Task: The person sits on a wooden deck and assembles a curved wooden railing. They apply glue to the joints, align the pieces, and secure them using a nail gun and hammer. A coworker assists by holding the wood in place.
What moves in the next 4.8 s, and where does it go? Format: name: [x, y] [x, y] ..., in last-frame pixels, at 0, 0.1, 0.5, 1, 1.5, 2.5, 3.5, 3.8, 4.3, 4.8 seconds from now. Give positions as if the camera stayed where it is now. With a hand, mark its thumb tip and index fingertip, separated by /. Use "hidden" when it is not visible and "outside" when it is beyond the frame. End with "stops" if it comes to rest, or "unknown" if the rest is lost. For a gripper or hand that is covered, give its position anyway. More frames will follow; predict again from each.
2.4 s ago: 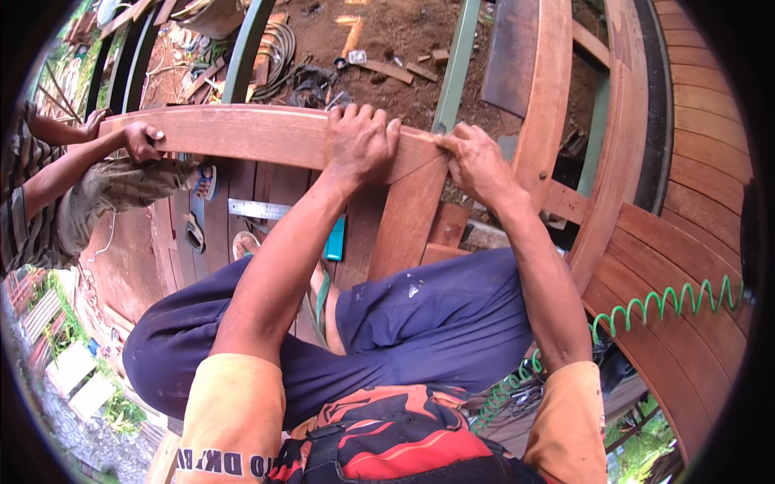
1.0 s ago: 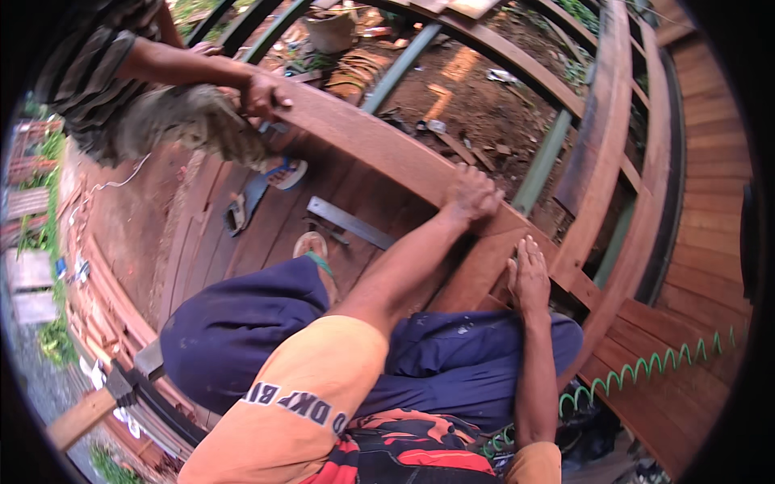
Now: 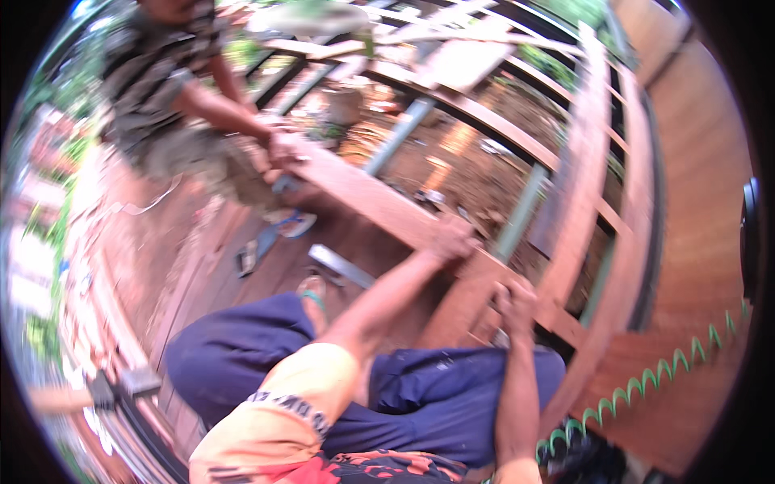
green and white glue bottle with red nozzle: hidden [366, 33] [366, 33] [366, 33] [366, 33] [366, 33] [393, 51] [510, 195] [539, 312] [521, 310]
left hand: [479, 245]/[468, 231] [485, 249]/[477, 229] [351, 139]/[338, 95] [395, 245]/[424, 197] [394, 245]/[419, 201] [377, 58]/[357, 31] [392, 42]/[392, 26] [518, 196]/[528, 168] [431, 275]/[463, 236] [424, 264]/[457, 235]
right hand: [500, 286]/[502, 286] [515, 290]/[518, 296] [509, 281]/[510, 279] [553, 414]/[559, 409] [537, 438]/[538, 435] [412, 285]/[433, 238] [411, 277]/[449, 225] [483, 265]/[561, 201] [539, 340]/[557, 308] [519, 340]/[540, 314]

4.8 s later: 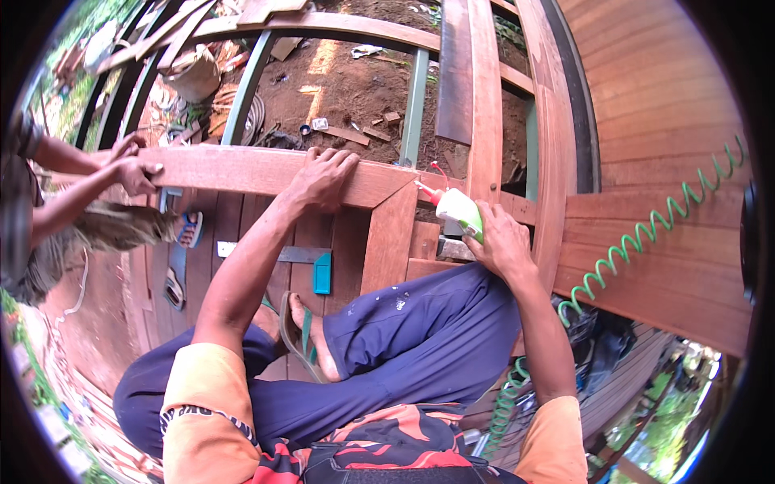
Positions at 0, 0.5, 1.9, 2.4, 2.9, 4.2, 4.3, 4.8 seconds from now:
long mitred wooden plank: [260, 171] [252, 167] [240, 167] [245, 165] [241, 167] stops
green and white glue bottle with red nozzle: [459, 211] [446, 206] [449, 219] [438, 229] [427, 236] [431, 176] [424, 173] [412, 172]
right hand: [470, 241]/[481, 206] [453, 236]/[467, 201] [442, 228]/[470, 213] [429, 239]/[460, 222] [420, 248]/[451, 230] [455, 187]/[437, 160] [448, 182]/[427, 157] [441, 174]/[421, 155]

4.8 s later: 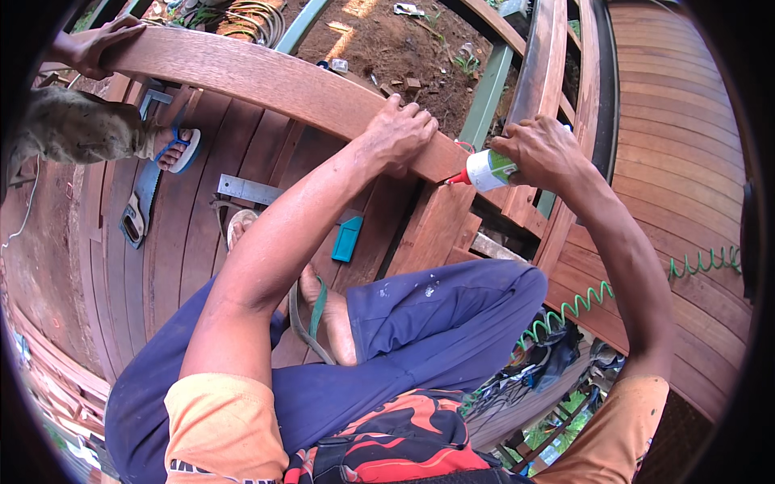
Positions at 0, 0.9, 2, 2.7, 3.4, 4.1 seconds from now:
long mitred wooden plank: [288, 85] [290, 89] [314, 101] stops
green and white glue bottle with red nozzle: [496, 167] [522, 160] [587, 179] [575, 146] stops
left hand: [394, 161]/[428, 124] [392, 161]/[427, 122] [355, 160]/[406, 116] [365, 166]/[413, 123] [370, 165]/[417, 126] [377, 159]/[420, 126]
right hand: [515, 178]/[504, 153] [538, 177]/[531, 149] [568, 167]/[584, 171] [538, 157]/[545, 158] [501, 172]/[507, 159] [472, 168]/[470, 163]

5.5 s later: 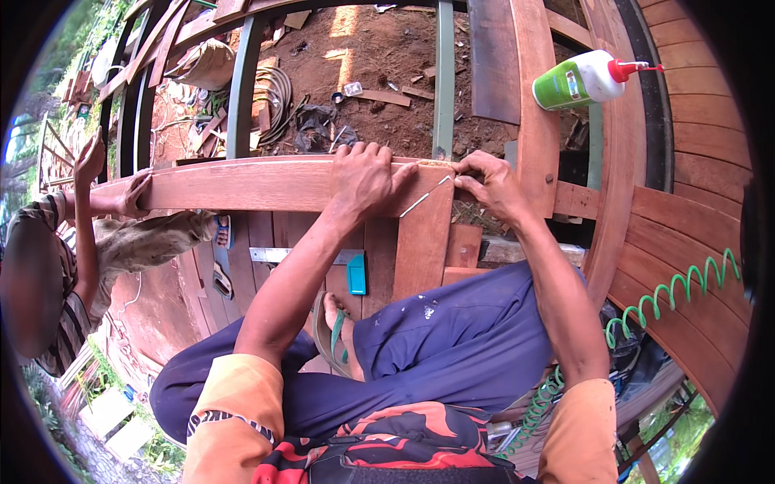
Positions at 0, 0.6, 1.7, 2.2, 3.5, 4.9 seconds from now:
long mitred wooden plank: [281, 183] [282, 182] [265, 179] [241, 185] [268, 184] [296, 179]
steel try square with teal handle: [333, 257] [333, 257] [333, 257] [333, 257] [323, 245] [340, 208]
left hand: [412, 167]/[382, 160] [404, 165]/[385, 161] [408, 149]/[385, 150] [411, 153]/[388, 152] [370, 252]/[346, 259] [397, 234]/[390, 230]
right hand: [457, 181]/[458, 169] [364, 104]/[378, 69] [419, 173]/[428, 148] [427, 173]/[431, 161] [400, 164]/[391, 140] [412, 174]/[405, 144]

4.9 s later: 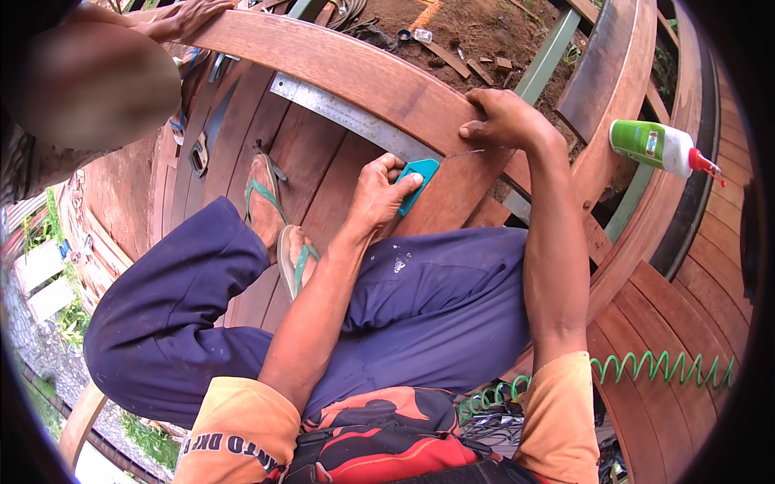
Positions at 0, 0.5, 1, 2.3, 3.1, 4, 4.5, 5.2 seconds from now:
long mitred wooden plank: [354, 70] [345, 71] [330, 69] [343, 74] [336, 64] stops
steel try square with teal handle: [369, 128] [366, 126] [366, 122] [363, 121] [331, 160] [342, 172] stops
pneumatic nail gun: hidden hidden hidden hidden hidden [407, 420] [407, 420] [517, 443]
left hand: [423, 178]/[415, 172] [426, 180]/[417, 177] [428, 179]/[416, 175] [431, 178]/[420, 178] [351, 177]/[325, 173] outside [465, 78]/[454, 55] [464, 110]/[431, 100]
right hand: [466, 131]/[471, 102] [468, 130]/[477, 107] [472, 133]/[477, 111] [473, 130]/[477, 103] [430, 112]/[438, 95] [475, 465]/[479, 465] [387, 406]/[402, 414] [470, 441]/[483, 437]

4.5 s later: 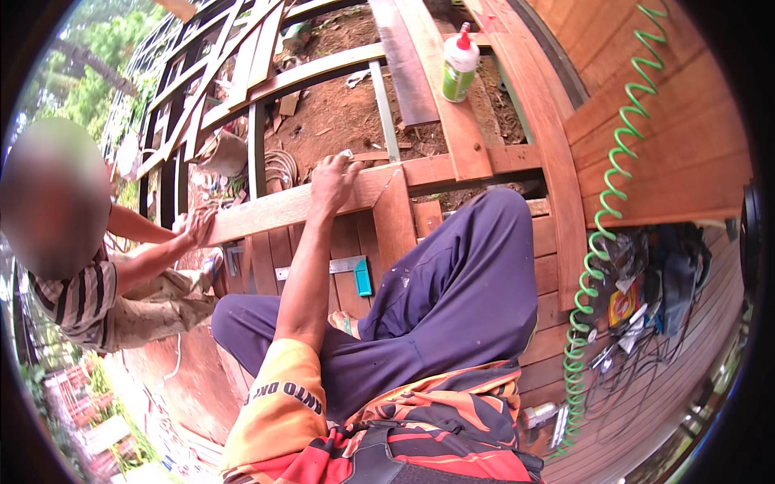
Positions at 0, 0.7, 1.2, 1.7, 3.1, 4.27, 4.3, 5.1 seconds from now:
pneumatic nail gun: [545, 420] [632, 342] [425, 161] [411, 185] [412, 162] stops
left hand: [357, 163]/[344, 157] [374, 179]/[356, 190] [379, 186]/[357, 195] [383, 213]/[357, 201] [382, 172]/[364, 186] stops
right hand: [523, 427]/[545, 425] [591, 381]/[608, 371] [467, 197]/[438, 157] [457, 212]/[416, 175] [446, 182]/[436, 159] stops

